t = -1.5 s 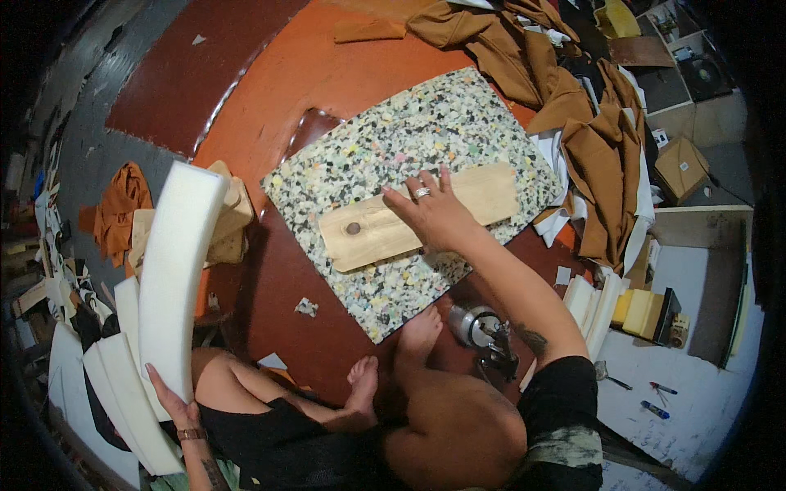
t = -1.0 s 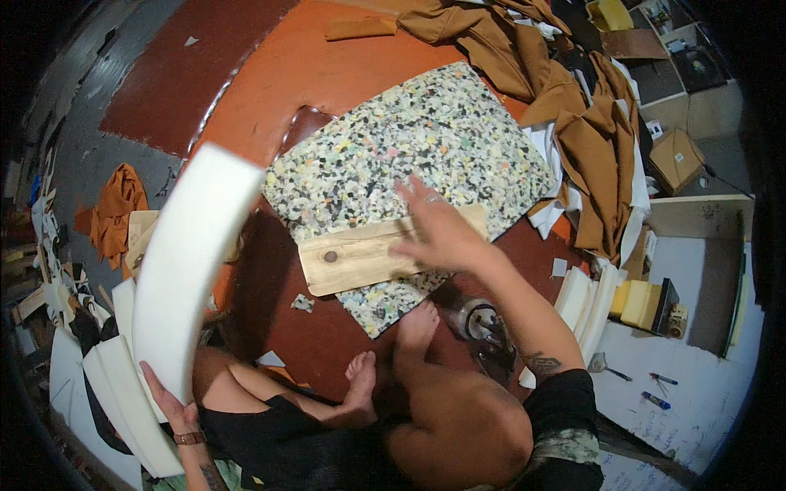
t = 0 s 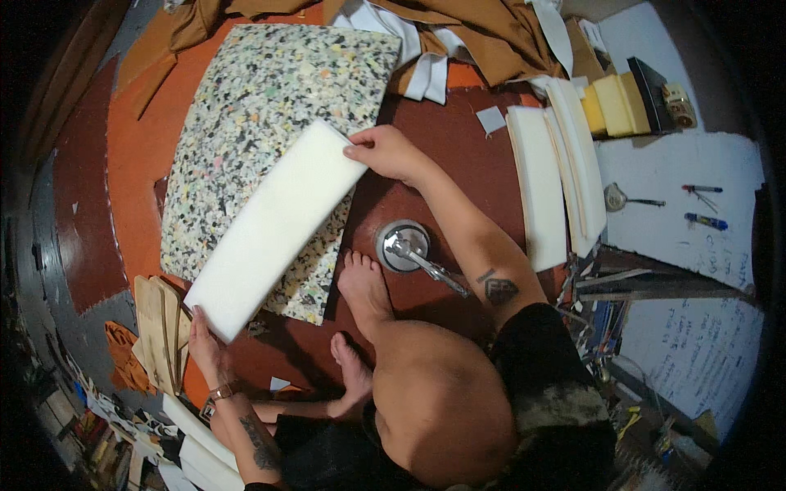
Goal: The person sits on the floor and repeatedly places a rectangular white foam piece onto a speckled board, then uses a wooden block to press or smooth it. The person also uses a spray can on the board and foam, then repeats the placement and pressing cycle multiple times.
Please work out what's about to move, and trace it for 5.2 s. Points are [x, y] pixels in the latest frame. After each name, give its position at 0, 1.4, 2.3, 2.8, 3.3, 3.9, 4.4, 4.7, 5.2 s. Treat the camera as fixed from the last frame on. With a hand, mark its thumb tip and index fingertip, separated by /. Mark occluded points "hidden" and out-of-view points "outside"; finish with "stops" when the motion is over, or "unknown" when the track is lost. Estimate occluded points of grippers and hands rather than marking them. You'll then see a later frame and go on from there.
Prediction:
white foam strip: [273, 227] [280, 231] [285, 230] [288, 235] [294, 250] [283, 244] [288, 242] [287, 237] [276, 242]
left hand: [194, 310]/[204, 306] [210, 306]/[216, 304] [215, 302]/[222, 299] [216, 312]/[222, 305] [224, 330]/[223, 321] [228, 288]/[187, 283] [286, 254]/[258, 228] [255, 282]/[221, 273] [224, 300]/[231, 296]
right hand: [342, 155]/[345, 150] [345, 157]/[349, 151] [350, 155]/[355, 146] [366, 161]/[366, 151] [381, 171]/[374, 155] [352, 177]/[348, 122] [272, 253]/[263, 211] [302, 178]/[327, 139] [300, 172]/[348, 136]

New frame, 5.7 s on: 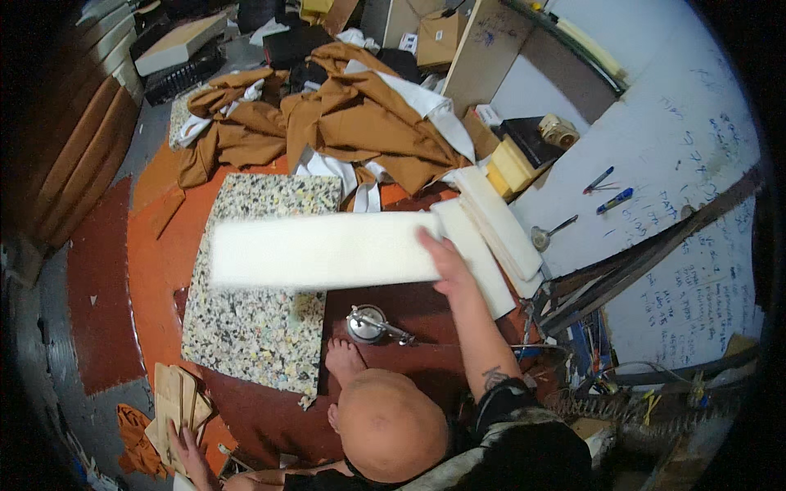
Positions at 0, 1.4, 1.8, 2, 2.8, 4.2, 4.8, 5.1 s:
white foam strip: [325, 250] hidden hidden hidden [466, 271] stops
wooden plank with dark streaks: [169, 411] [169, 411] [184, 410] [191, 393] [179, 311] [287, 274] [285, 284] [285, 284]
metal glue spray gun: [370, 324] [370, 324] [370, 324] [370, 324] [370, 324] [370, 322] [374, 263] [368, 261]
left hand: [182, 428]/[181, 419] [246, 463]/[237, 461] [193, 464]/[204, 462] [191, 452]/[202, 450] [165, 408]/[164, 393] [290, 326]/[256, 284] [235, 475]/[218, 469] [236, 484]/[233, 485]
right hand: [425, 234]/[416, 236] [279, 400]/[256, 370] [290, 394]/[270, 365] [316, 386]/[300, 352] [408, 254]/[411, 242] [382, 339]/[381, 322] [374, 266]/[376, 251] [366, 264]/[370, 249]

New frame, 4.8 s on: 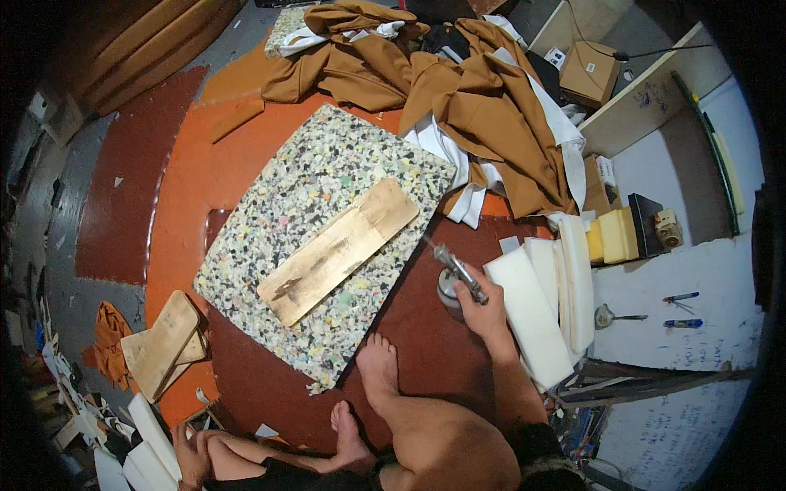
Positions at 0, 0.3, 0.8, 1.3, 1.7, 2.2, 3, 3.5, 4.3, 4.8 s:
metal glue spray gun: [457, 280] [451, 274] [460, 268] [413, 276] [363, 317] [337, 347] [427, 311] [451, 265] [362, 341] [427, 342]
left hand: [199, 429]/[183, 415] [197, 438]/[192, 434] [198, 439]/[193, 434] [200, 440]/[195, 436] [202, 443]/[198, 436] [204, 443]/[198, 436] [200, 440]/[194, 435] [201, 439]/[195, 434] [204, 435]/[199, 431] [187, 438]/[190, 435]
right hand: [456, 282]/[461, 266] [448, 277]/[456, 261] [462, 263]/[467, 251] [416, 274]/[425, 259] [365, 315]/[374, 297] [342, 351]/[345, 328] [431, 308]/[433, 291] [453, 258]/[459, 246] [370, 333]/[371, 317] [419, 330]/[415, 333]

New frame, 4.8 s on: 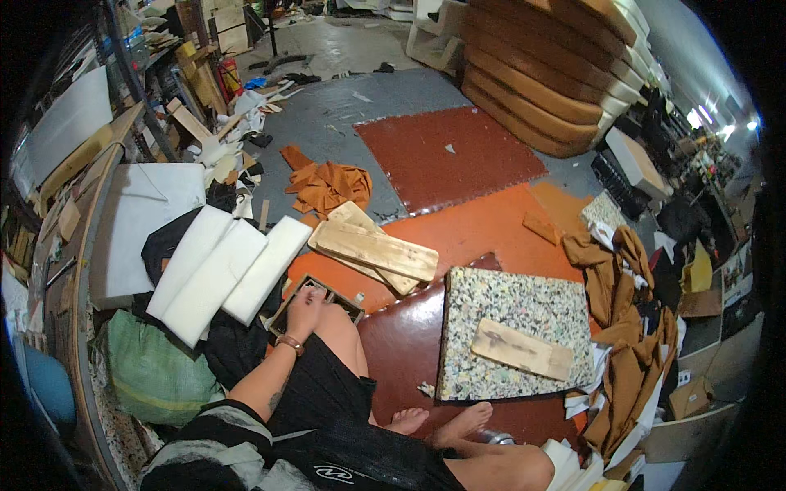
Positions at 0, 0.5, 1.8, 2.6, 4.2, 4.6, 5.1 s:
white foam strip: [267, 270] [266, 268] [367, 279] [505, 330] [491, 346] [489, 348] [491, 353]
wooden plank with dark streaks: [522, 350] [522, 350] [527, 348] [529, 367] [529, 367] [529, 367] hidden
left hand: [318, 294]/[311, 294] [241, 294]/[249, 301] [299, 276]/[307, 291] [427, 302]/[427, 302] [439, 313]/[434, 313] [433, 316]/[426, 317] [433, 323]/[422, 326]
right hand: [499, 428]/[491, 429] [487, 414]/[484, 415] [509, 354]/[511, 325] [566, 354]/[555, 350] [535, 368]/[532, 368] stops

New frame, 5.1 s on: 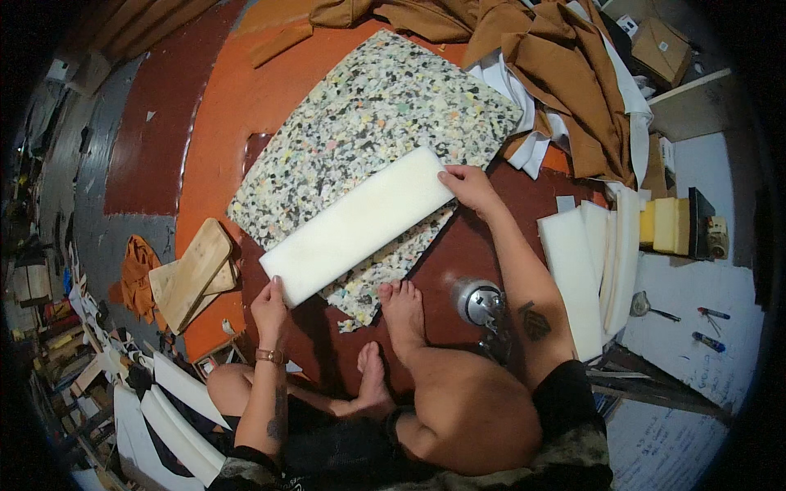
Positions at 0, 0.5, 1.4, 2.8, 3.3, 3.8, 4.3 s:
left hand: [275, 278]/[280, 282] [278, 276]/[282, 279] [280, 280]/[282, 280] [333, 234]/[307, 201] [340, 245]/[314, 219] [291, 248]/[264, 240] [242, 263]/[246, 259]
right hand: [438, 175]/[439, 174] [440, 175]/[443, 171] [446, 175]/[446, 171] [345, 229]/[340, 184] [383, 211]/[389, 175] [405, 190]/[440, 161] [457, 201]/[446, 196]

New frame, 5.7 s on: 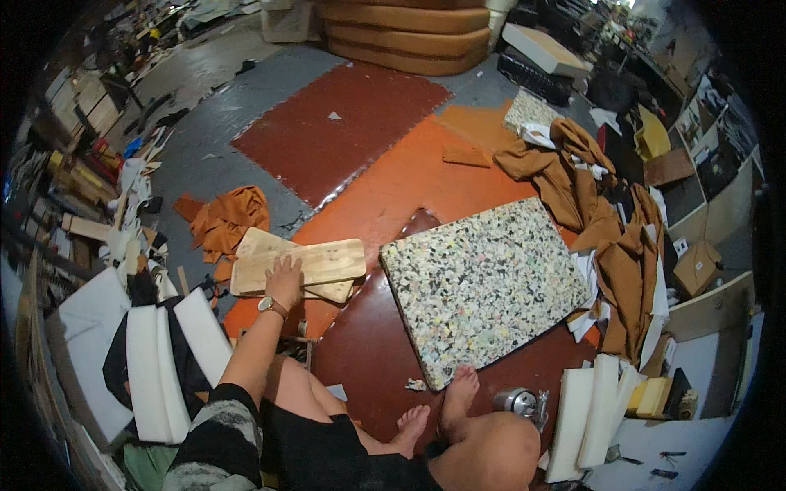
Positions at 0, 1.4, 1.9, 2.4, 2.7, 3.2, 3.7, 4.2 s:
plain light wooden plank: [298, 266] [481, 303] stops
metal glue spray gun: [521, 404] [564, 347] [532, 357] [496, 375] [495, 360] [539, 334] [566, 344] [520, 365]
left hand: [300, 280]/[299, 260] [265, 346]/[253, 334] [263, 352]/[259, 350] [268, 351]/[264, 352] [268, 352]/[261, 351] [264, 353]/[258, 352] [220, 358]/[186, 354] [245, 313]/[209, 295]
right hand: [461, 378]/[465, 380] [559, 354]/[565, 346] [529, 364]/[534, 353] [490, 386]/[491, 371] [491, 368]/[493, 355] [540, 335]/[541, 330] [568, 347]/[570, 340] [519, 374]/[525, 362]

